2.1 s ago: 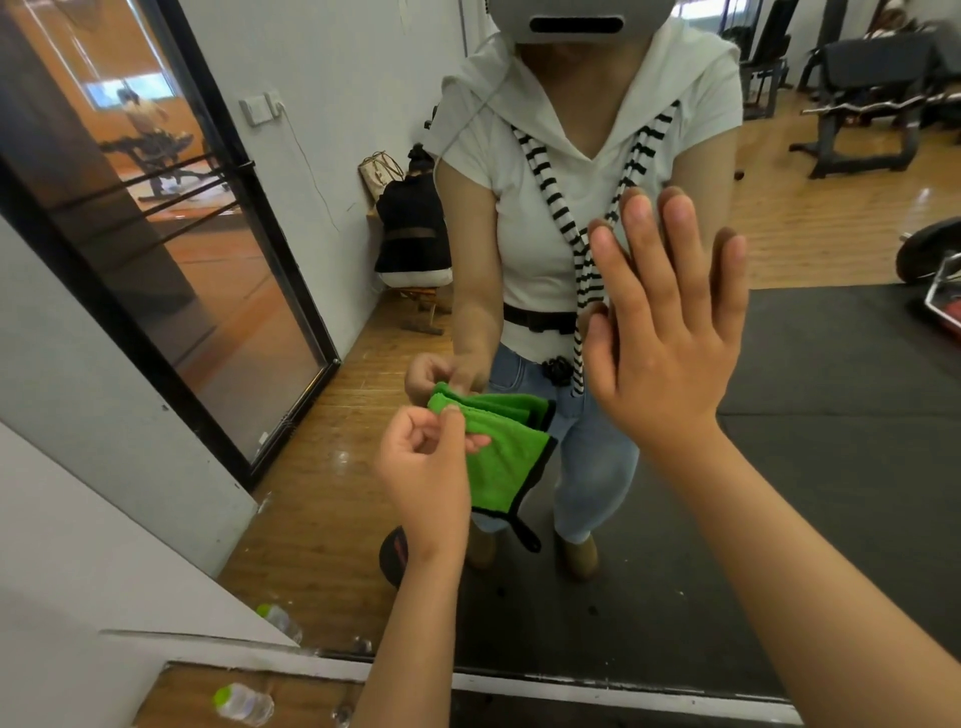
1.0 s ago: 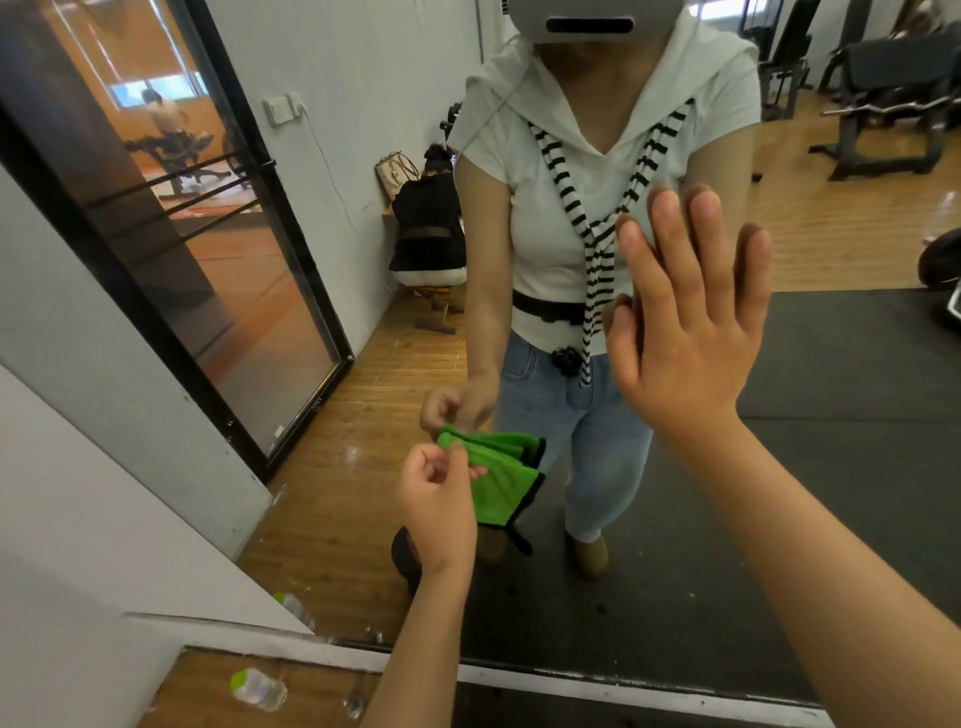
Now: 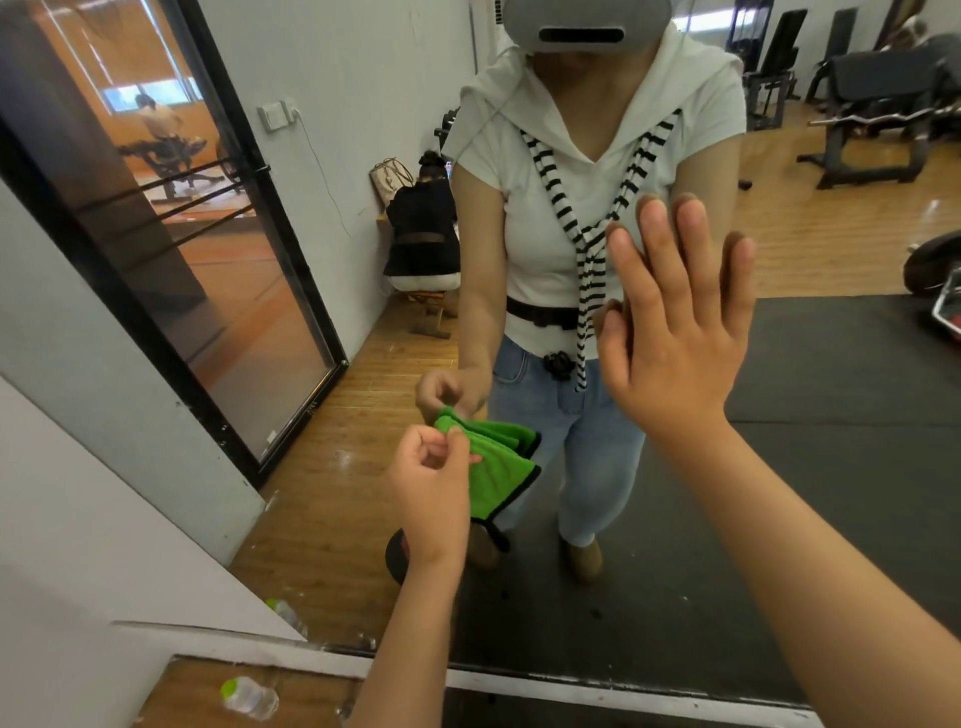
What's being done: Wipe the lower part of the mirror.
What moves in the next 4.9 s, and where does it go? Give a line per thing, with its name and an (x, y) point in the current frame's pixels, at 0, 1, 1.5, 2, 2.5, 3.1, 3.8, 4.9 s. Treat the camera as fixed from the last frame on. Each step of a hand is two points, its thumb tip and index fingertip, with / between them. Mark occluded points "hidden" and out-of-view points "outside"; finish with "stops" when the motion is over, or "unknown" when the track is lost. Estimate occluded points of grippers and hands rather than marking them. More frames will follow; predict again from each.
green cloth with black trim: (493, 468) (464, 408) (355, 389) (290, 370) (407, 261) (485, 421) (542, 255) (421, 187)
left hand: (452, 431)/(458, 448) (512, 431)/(448, 373) (382, 401)/(313, 351) (324, 383)/(229, 346) (451, 277)/(380, 187) (476, 417)/(519, 391) (526, 247)/(607, 206) (393, 205)/(441, 93)
right hand: (625, 292)/(637, 218) (621, 295)/(633, 222) (620, 296)/(632, 222) (619, 297)/(632, 218) (622, 295)/(634, 219) (622, 296)/(634, 219) (615, 299)/(635, 217) (568, 130)/(574, 4)

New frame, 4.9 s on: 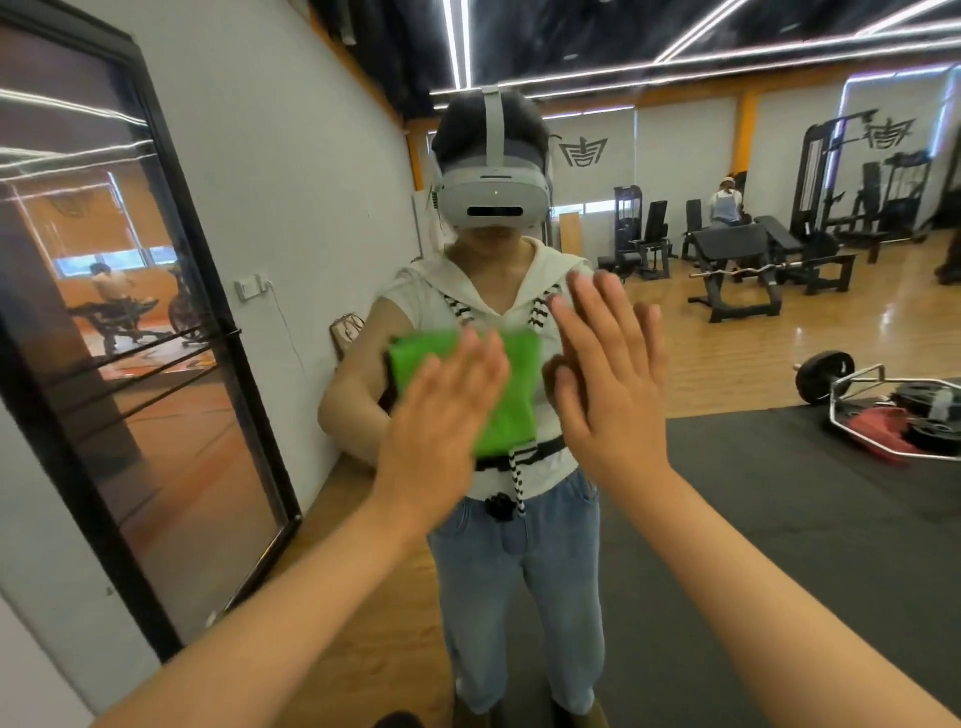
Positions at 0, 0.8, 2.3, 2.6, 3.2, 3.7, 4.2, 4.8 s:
green cloth with black trim: (468, 392) (404, 399) (385, 330) (234, 220) (395, 485) (371, 548) (315, 479) (305, 507)
left hand: (440, 401)/(489, 338) (371, 414)/(424, 370) (368, 335)/(415, 300) (245, 263)/(243, 167) (377, 487)/(426, 466) (346, 545)/(401, 525) (366, 531)/(336, 427) (274, 478)/(292, 461)
right hand: (569, 353)/(568, 289) (567, 351)/(569, 285) (473, 415)/(463, 363) stops

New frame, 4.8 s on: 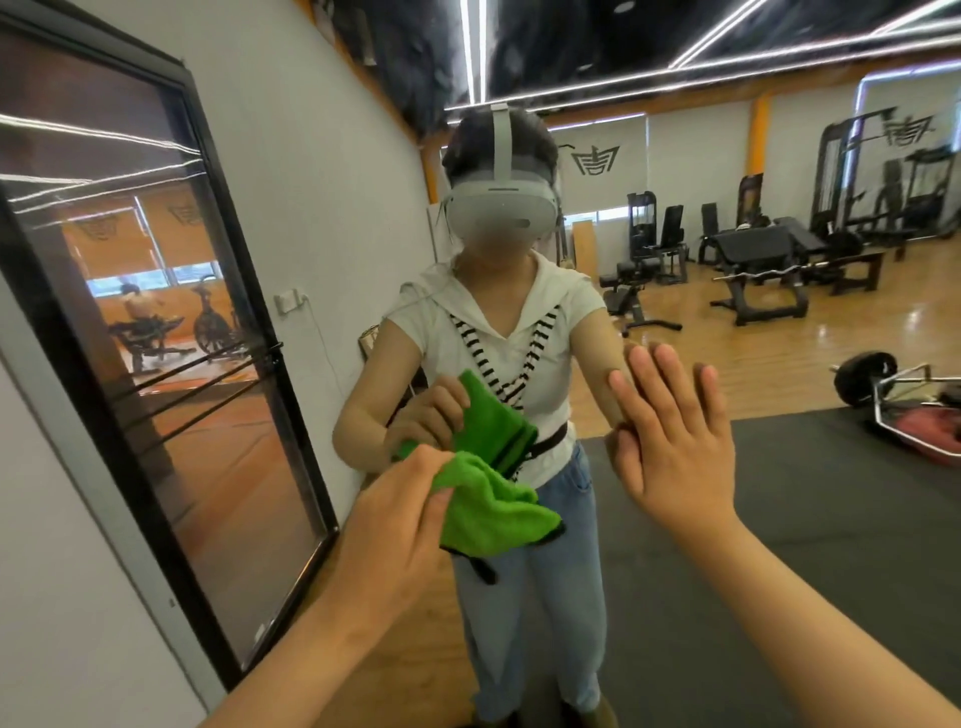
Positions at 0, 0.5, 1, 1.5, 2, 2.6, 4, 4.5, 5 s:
green cloth with black trim: (483, 507) (460, 497) (471, 504) (459, 486) (461, 432) (496, 288) (453, 465) (417, 560) (358, 509)
left hand: (453, 478)/(462, 462) (447, 443)/(456, 437) (468, 529)/(473, 455) (502, 510)/(475, 445) (464, 431)/(505, 391) (503, 309)/(530, 235) (438, 479)/(476, 438) (399, 559)/(443, 536) (325, 513)/(351, 464)
right hand: (625, 418)/(621, 358) (625, 416)/(620, 358) (625, 415)/(621, 358) (626, 417)/(621, 358) (625, 416)/(620, 356) (625, 415)/(621, 355) (625, 417)/(619, 359) (608, 419)/(598, 365) (469, 410)/(443, 357)

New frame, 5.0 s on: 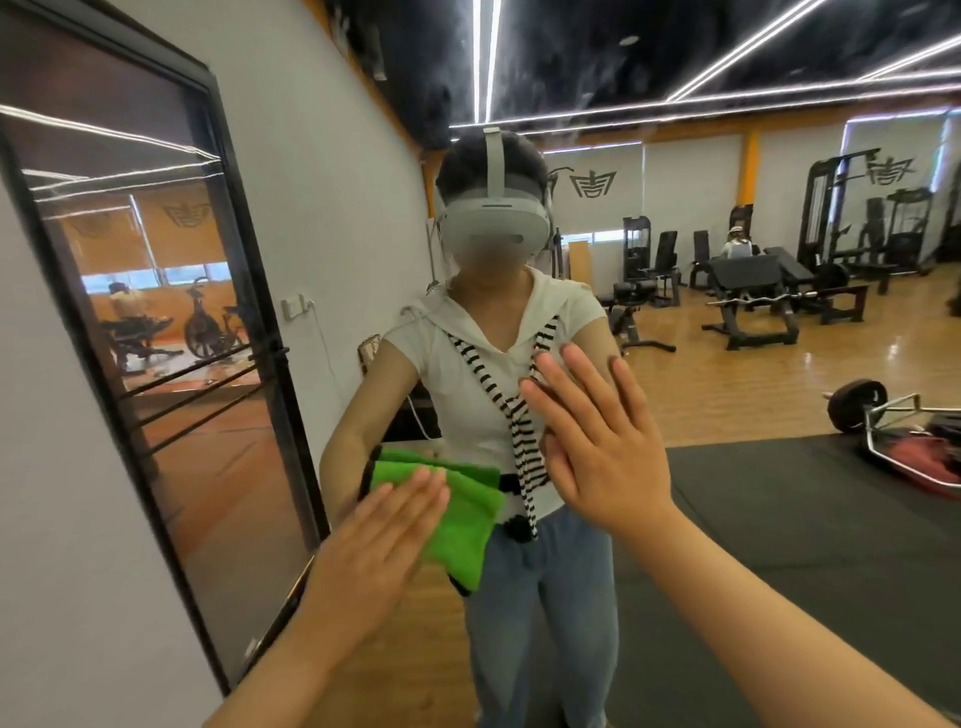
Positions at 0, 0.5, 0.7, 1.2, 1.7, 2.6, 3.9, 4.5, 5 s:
green cloth with black trim: (437, 518) (458, 519) (456, 488) (444, 415) (477, 383) (423, 380) (404, 522) (353, 277) (398, 206)
left hand: (399, 522)/(433, 471) (448, 518)/(500, 491) (449, 484)/(499, 468) (441, 408)/(486, 387) (474, 384)/(522, 356) (412, 398)/(468, 355) (377, 540)/(421, 483) (353, 315)/(359, 220) (383, 248)/(430, 155)

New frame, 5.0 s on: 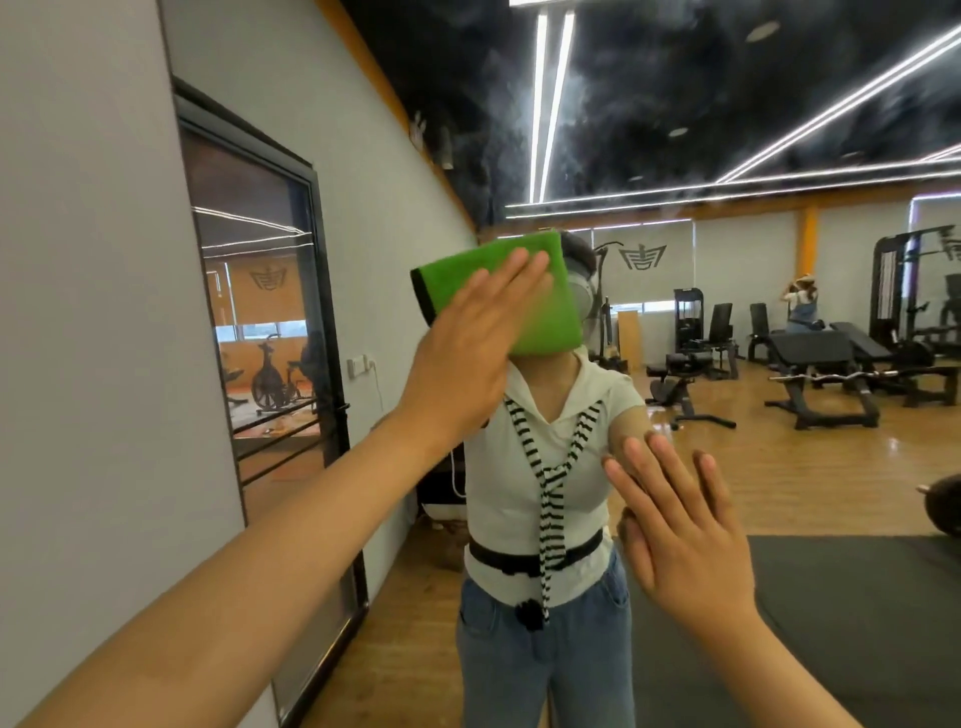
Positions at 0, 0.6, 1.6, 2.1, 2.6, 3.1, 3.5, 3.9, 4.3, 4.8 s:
green cloth with black trim: (499, 297) (391, 342) (478, 649) (493, 650) (480, 647) (476, 651) (490, 644) (481, 650) (472, 654) (385, 625)
left hand: (481, 331)/(530, 258) (388, 383)/(403, 303) (446, 657)/(495, 616) (481, 697)/(511, 606) (448, 672)/(478, 607) (377, 622)/(394, 569) (362, 603)/(361, 549) (362, 606)/(359, 551) (364, 608)/(361, 551) (315, 595)/(298, 543)
right hand: (629, 504)/(615, 448) (629, 502)/(616, 448) (631, 502)/(616, 445) (583, 521)/(607, 465) (477, 701)/(492, 670) (403, 628)/(502, 613) (445, 594)/(517, 560) (431, 648)/(491, 578) (434, 617)/(498, 573) (341, 642)/(336, 577)

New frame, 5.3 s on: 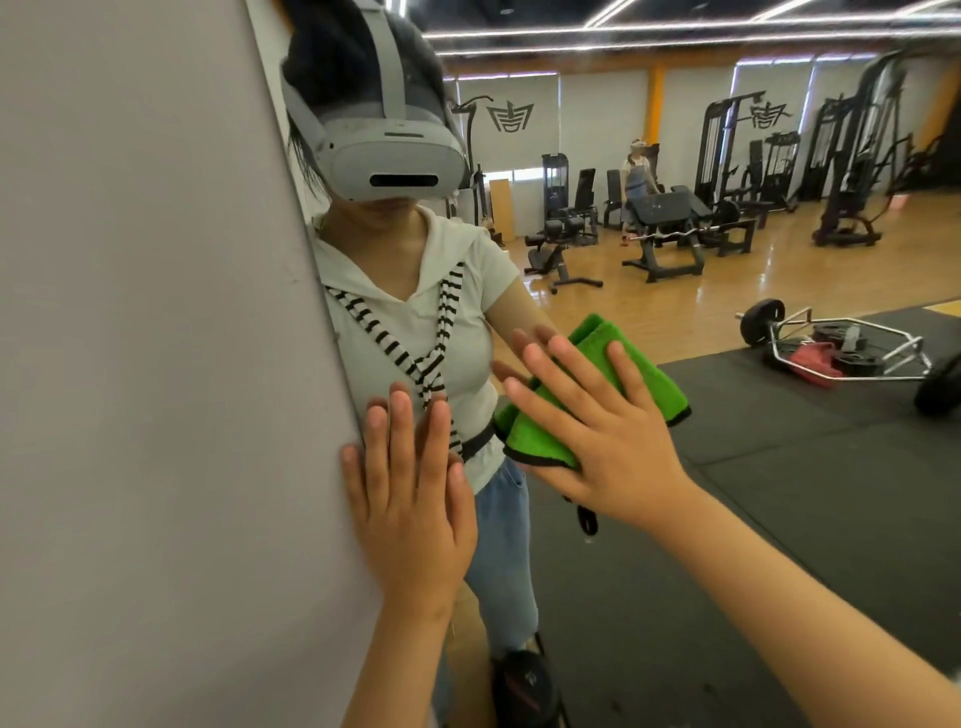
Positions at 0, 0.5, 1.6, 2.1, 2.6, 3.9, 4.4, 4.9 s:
green cloth with black trim: (595, 401) (635, 283) (637, 202) (628, 211) (509, 156) (423, 222) (455, 341) (502, 444)
left hand: (446, 456)/(429, 394) (448, 458)/(428, 393) (446, 456)/(425, 392) (448, 455)/(428, 391) (447, 456)/(427, 390) (420, 502)/(371, 448) (403, 519)/(347, 467) (375, 543)/(358, 474)
right hand: (514, 435)/(508, 364) (570, 251)/(604, 161) (547, 190)/(581, 108) (531, 249)/(604, 170) (454, 209)/(446, 107) (399, 282)/(351, 208) (436, 387)/(394, 328) (476, 478)/(455, 423)

